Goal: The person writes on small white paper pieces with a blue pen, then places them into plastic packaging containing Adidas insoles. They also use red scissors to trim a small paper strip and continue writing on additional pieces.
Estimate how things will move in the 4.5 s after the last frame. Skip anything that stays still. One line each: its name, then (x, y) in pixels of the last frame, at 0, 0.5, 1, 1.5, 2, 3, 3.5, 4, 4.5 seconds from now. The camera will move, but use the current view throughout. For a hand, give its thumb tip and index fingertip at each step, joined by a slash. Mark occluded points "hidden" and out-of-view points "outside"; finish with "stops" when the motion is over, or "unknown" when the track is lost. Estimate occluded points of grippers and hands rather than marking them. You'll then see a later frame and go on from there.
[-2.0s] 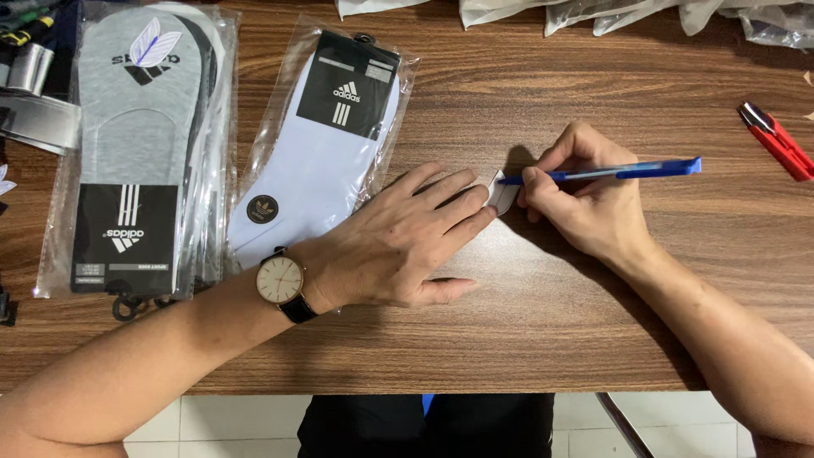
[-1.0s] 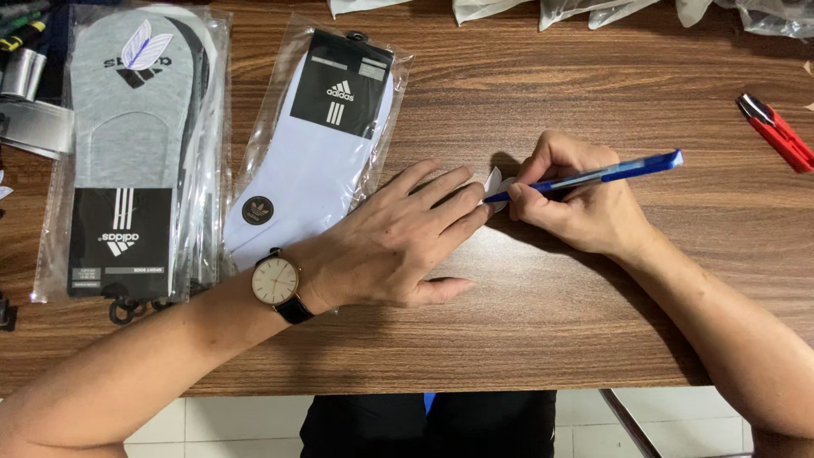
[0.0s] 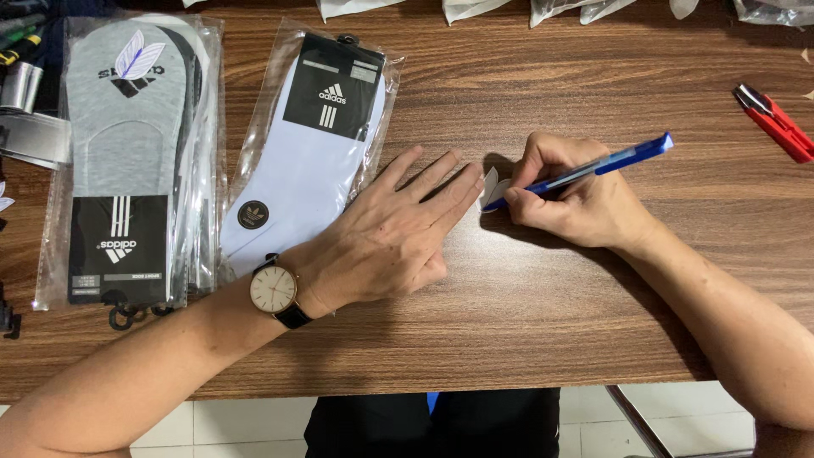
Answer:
blue ballpoint pen: (577, 174) (616, 143) (596, 154) (588, 169) (585, 172) (591, 164) (592, 166) (583, 173) (586, 163)
left hand: (438, 251)/(469, 181) (433, 219)/(471, 174) (441, 243)/(476, 199) (447, 253)/(476, 207) (443, 252)/(475, 205) (447, 254)/(475, 207) (443, 253)/(474, 206) (437, 252)/(474, 209) (436, 254)/(474, 209)
right hand: (511, 199)/(530, 195) (547, 147)/(564, 149) (536, 171)/(546, 168) (526, 197)/(537, 192) (524, 199)/(536, 193) (525, 181)/(538, 179) (527, 186)/(543, 184) (519, 194)/(533, 191) (524, 179)/(534, 176)

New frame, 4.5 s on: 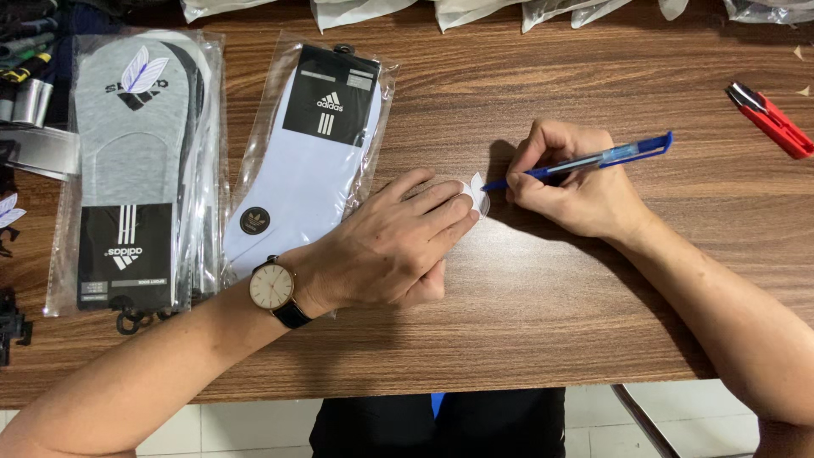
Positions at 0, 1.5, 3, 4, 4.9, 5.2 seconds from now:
blue ballpoint pen: (576, 164) (577, 166) (574, 175) (568, 182) (575, 183) (571, 178)
small white wing-shaped paper cutout: (476, 196) (479, 199) (483, 215) stops
left hand: (430, 258)/(467, 213) (431, 258)/(470, 216) (435, 261)/(461, 238) (433, 260)/(463, 236) (432, 261)/(465, 233) (432, 261)/(467, 229)
right hand: (516, 181)/(525, 178) (515, 188)/(526, 185) (511, 204)/(525, 200) (507, 210)/(520, 205) (513, 212)/(527, 211) (509, 204)/(523, 201)

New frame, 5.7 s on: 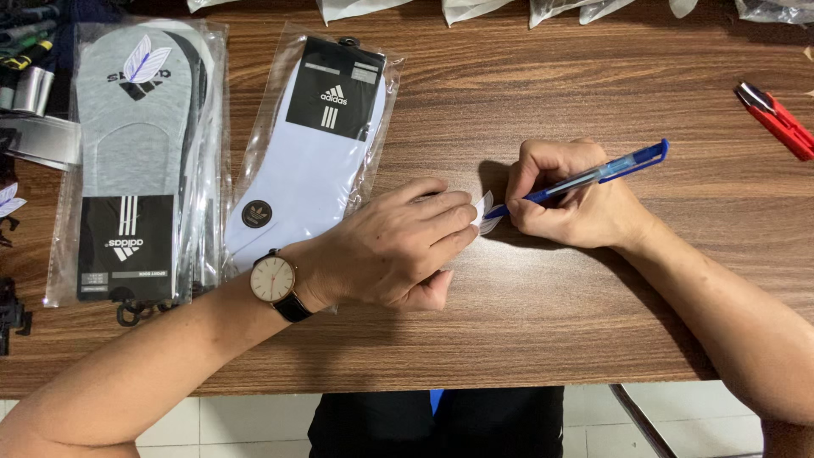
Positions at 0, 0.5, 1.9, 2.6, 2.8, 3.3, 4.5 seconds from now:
left hand: (436, 259)/(469, 231) (439, 262)/(468, 232) (438, 260)/(469, 223) stops

